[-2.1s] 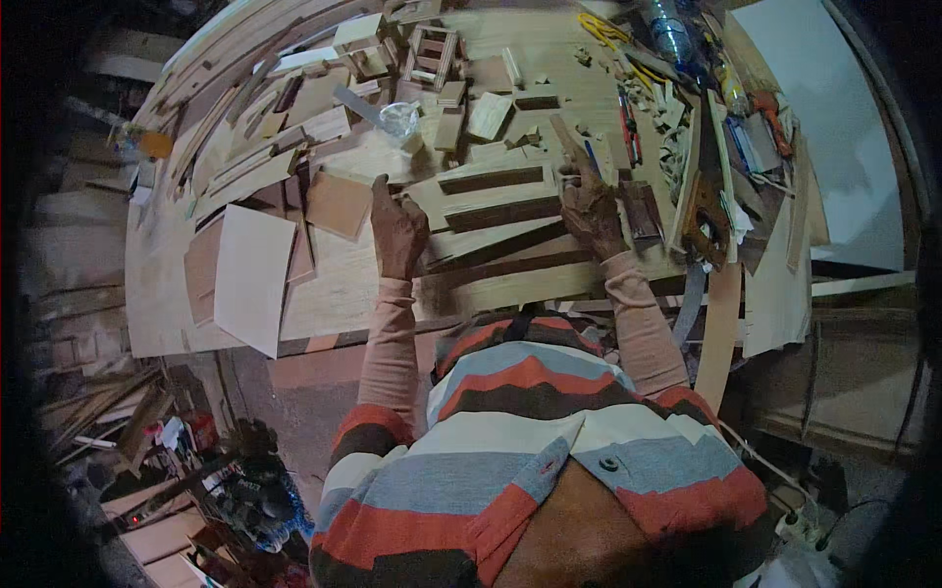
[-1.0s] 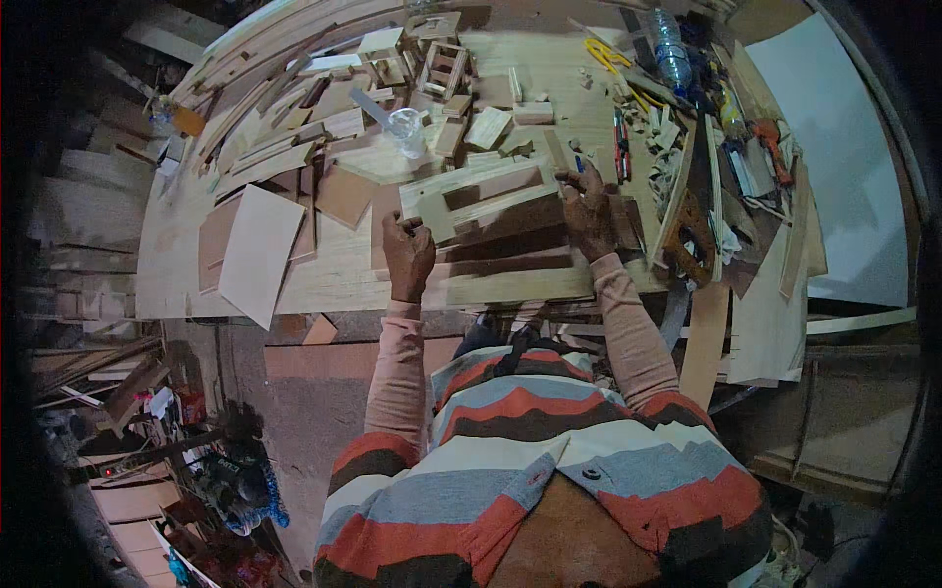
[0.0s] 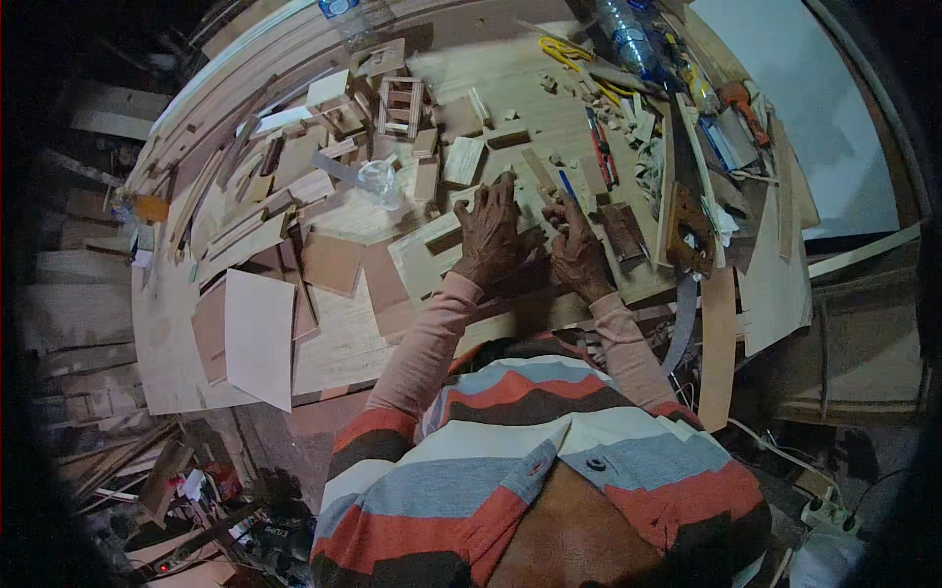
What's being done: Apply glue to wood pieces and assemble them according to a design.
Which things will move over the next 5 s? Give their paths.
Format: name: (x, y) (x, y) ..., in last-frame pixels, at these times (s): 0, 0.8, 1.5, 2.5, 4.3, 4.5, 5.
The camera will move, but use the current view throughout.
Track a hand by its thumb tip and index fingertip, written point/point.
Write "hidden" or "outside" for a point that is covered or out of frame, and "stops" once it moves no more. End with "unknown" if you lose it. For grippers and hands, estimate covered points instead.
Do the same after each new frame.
narrow pale wooden strip: (459, 226) (457, 238) (464, 236) (459, 211) (373, 227) (363, 235) (408, 206)
flat glue spreader stick: (341, 172) (341, 172) (341, 172) (341, 172) hidden (389, 96) (481, 148)
left hand: (538, 237)/(508, 174) (537, 237)/(503, 172) (528, 236)/(498, 171) (445, 216)/(446, 205) (397, 204)/(357, 167) (366, 196)/(327, 177) (366, 174)/(391, 170)
right hand: (556, 236)/(563, 189) (548, 232)/(556, 190) (541, 215)/(550, 177) (540, 199)/(546, 173) (354, 130)/(343, 121) (436, 63)/(437, 61) (517, 187)/(509, 174)

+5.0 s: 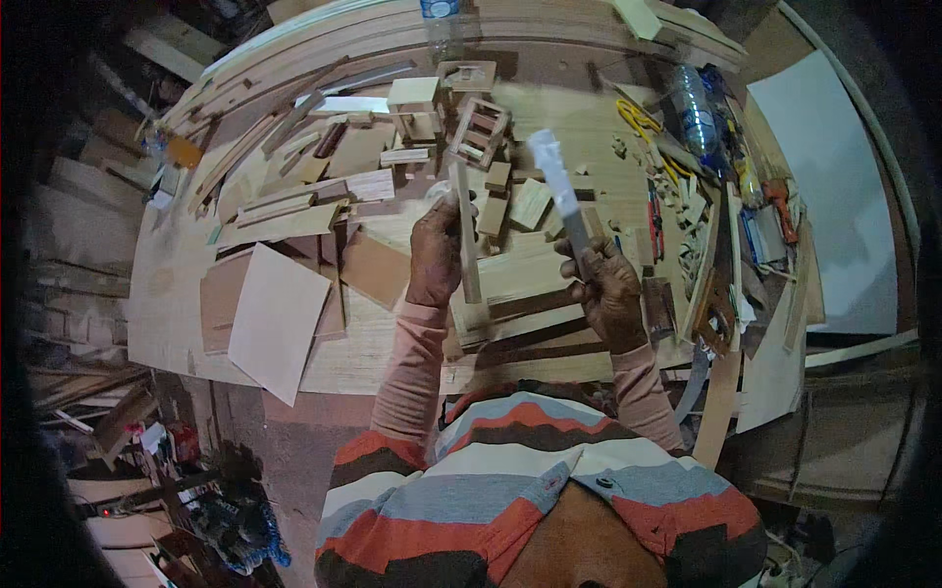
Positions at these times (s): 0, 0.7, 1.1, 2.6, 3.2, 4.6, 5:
narrow pale wooden strip: (467, 232) (504, 244) (508, 241) (508, 213) (486, 196) (553, 237) (545, 256)
flat glue spreader stick: (567, 203) (573, 212) (554, 220) (553, 229) (563, 262) (657, 288) (648, 287)
left hand: (446, 194)/(468, 196) (493, 200)/(508, 190) (488, 191)/(505, 184) (482, 171)/(498, 164) (468, 160)/(479, 154) (543, 231)/(545, 221) (549, 274)/(543, 257)
right hand: (591, 248)/(583, 233) (596, 264)/(590, 225) (574, 266)/(569, 225) (582, 284)/(571, 245) (593, 309)/(580, 274) (663, 329)/(667, 301) (654, 332)/(655, 307)

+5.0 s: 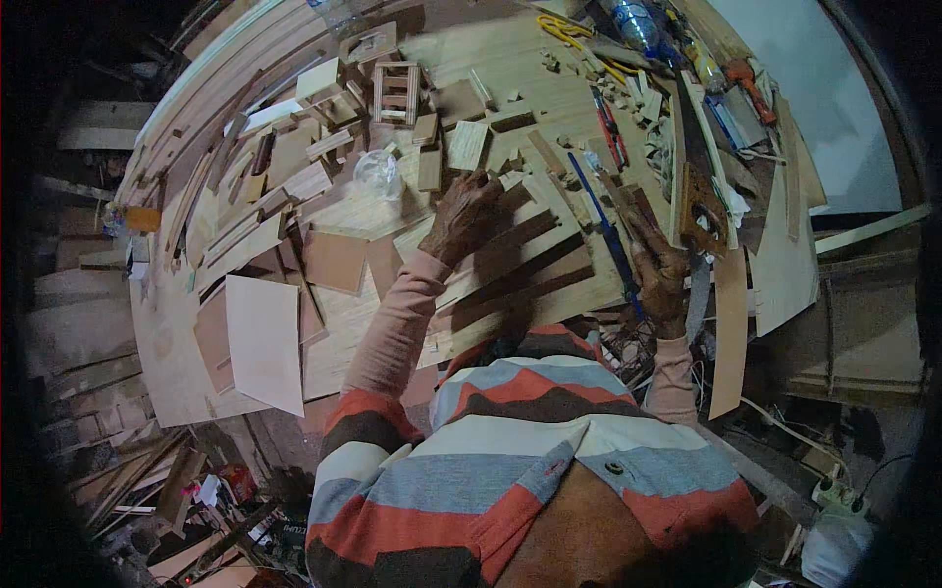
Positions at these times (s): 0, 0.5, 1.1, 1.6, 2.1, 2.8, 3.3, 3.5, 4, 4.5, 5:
narrow pale wooden strip: (489, 196) (483, 202) (454, 215) stops
narrow pale wooden strip: (508, 228) (508, 228) (508, 228) (508, 228) (501, 234) (502, 237) (439, 237) (426, 236) (419, 230) (427, 223) (433, 198)
flat glue spreader stick: (615, 198) (608, 198) (558, 176) (547, 163) (589, 175) (581, 216) (523, 188) (475, 201) (458, 202) (476, 154) (471, 189)
left hand: (506, 213)/(495, 197) (504, 214)/(500, 193) (364, 221)/(342, 197) (454, 203)/(455, 181) (519, 242)/(506, 215) (514, 244)/(510, 230) (427, 204)/(444, 194) (409, 202)/(427, 189) (399, 195)/(417, 186) (408, 188)/(430, 179) (405, 169)/(432, 164)
right hand: (635, 246)/(630, 219) (627, 242)/(622, 215) (595, 214)/(589, 198) (572, 182)/(567, 164) (611, 205)/(605, 192) (620, 241)/(609, 227) (563, 233)/(549, 201) (524, 242)/(498, 207) (504, 235)/(476, 202) (516, 205)/(497, 173) (519, 230)/(495, 199)

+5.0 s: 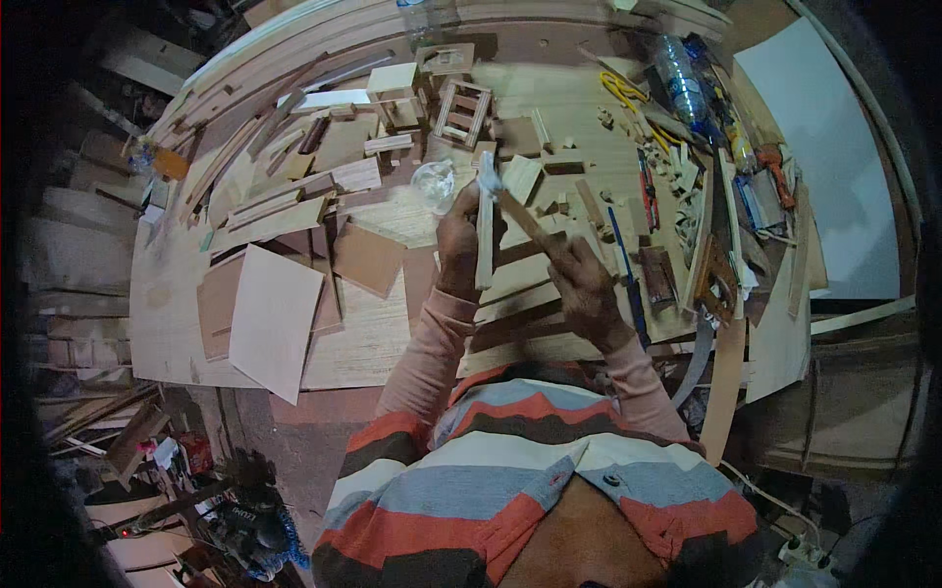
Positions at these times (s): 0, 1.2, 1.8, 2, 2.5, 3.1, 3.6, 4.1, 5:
narrow pale wooden strip: (486, 220) (498, 193) (482, 173) (487, 169) (507, 181) (489, 164) (489, 166) (515, 206) (508, 224)
flat glue spreader stick: (525, 220) (552, 168) (553, 252) (540, 240) (545, 151) (554, 251) (575, 245) (557, 160) (513, 166)
left hand: (464, 187)/(491, 189) (479, 162)/(503, 160) (462, 143)/(483, 140) (462, 138)/(483, 135) (484, 148)/(505, 141) (470, 139)/(489, 128) (471, 138)/(487, 137) (496, 170)/(520, 176) (504, 246)/(496, 217)
right hand: (562, 268)/(546, 235) (580, 216)/(571, 180) (592, 293)/(578, 252) (580, 298)/(565, 261) (578, 209)/(569, 173) (590, 300)/(578, 263) (608, 302)/(596, 267) (584, 203)/(575, 168) (550, 157)/(545, 147)

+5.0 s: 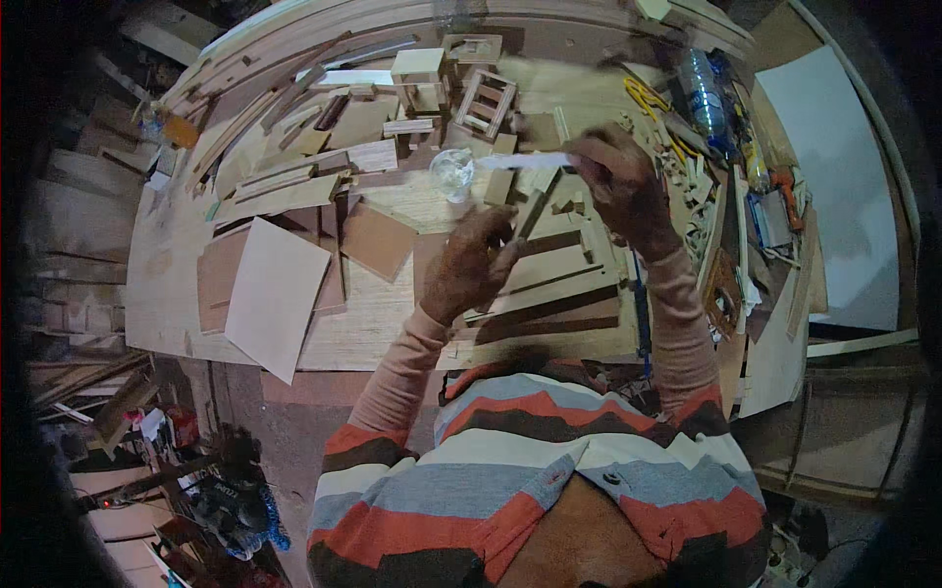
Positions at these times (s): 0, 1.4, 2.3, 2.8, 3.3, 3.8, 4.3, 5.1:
narrow pale wooden strip: (527, 218) (549, 266) (544, 264) stops
flat glue spreader stick: (537, 160) (419, 151) stops
left hand: (520, 240)/(515, 210) (557, 282)/(562, 270) (551, 282)/(553, 264) (498, 295)/(479, 263) (496, 294)/(480, 266) (494, 294)/(491, 279) stops
right hand: (577, 155)/(573, 145) (635, 212)/(638, 189) (593, 262)/(600, 239) (589, 254)/(600, 230) stops

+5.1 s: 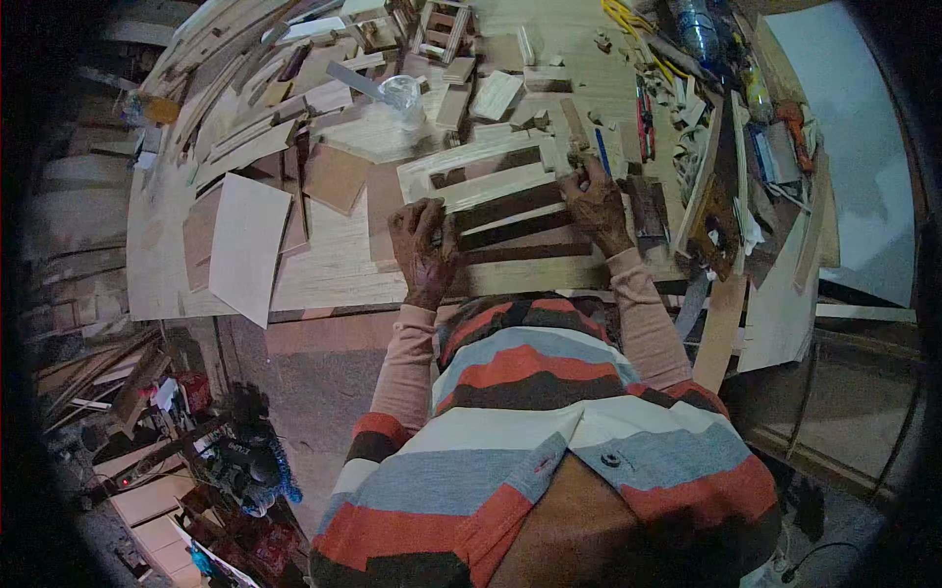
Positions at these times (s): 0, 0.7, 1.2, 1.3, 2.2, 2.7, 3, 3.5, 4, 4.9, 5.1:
narrow pale wooden strip: (483, 159) (483, 159) (483, 159) (483, 159) (461, 163) (456, 169) (456, 169) (457, 169) (457, 169) (487, 153) (487, 153)
narrow pale wooden strip: (499, 188) (498, 190) (495, 189) (495, 189) (519, 182) (530, 186) (530, 189) (532, 190) (532, 189) (512, 188) (512, 187)
left hand: (448, 220)/(441, 203) (450, 224)/(444, 206) (451, 221)/(429, 192) (455, 214)/(431, 183) (541, 181)/(528, 130) (540, 152)/(524, 139) (539, 155)/(524, 142) (544, 155)/(527, 143) (543, 156)/(527, 142) (527, 194)/(518, 159) (528, 203)/(523, 174)
right hand: (562, 176)/(573, 156) (559, 176)/(566, 172) (558, 177)/(563, 136) (560, 178)/(564, 141) (563, 160)/(561, 148) (558, 189)/(564, 167) (554, 192)/(562, 170) (557, 188)/(562, 168) (558, 186)/(563, 166) (554, 187)/(546, 126) (554, 184)/(537, 126)

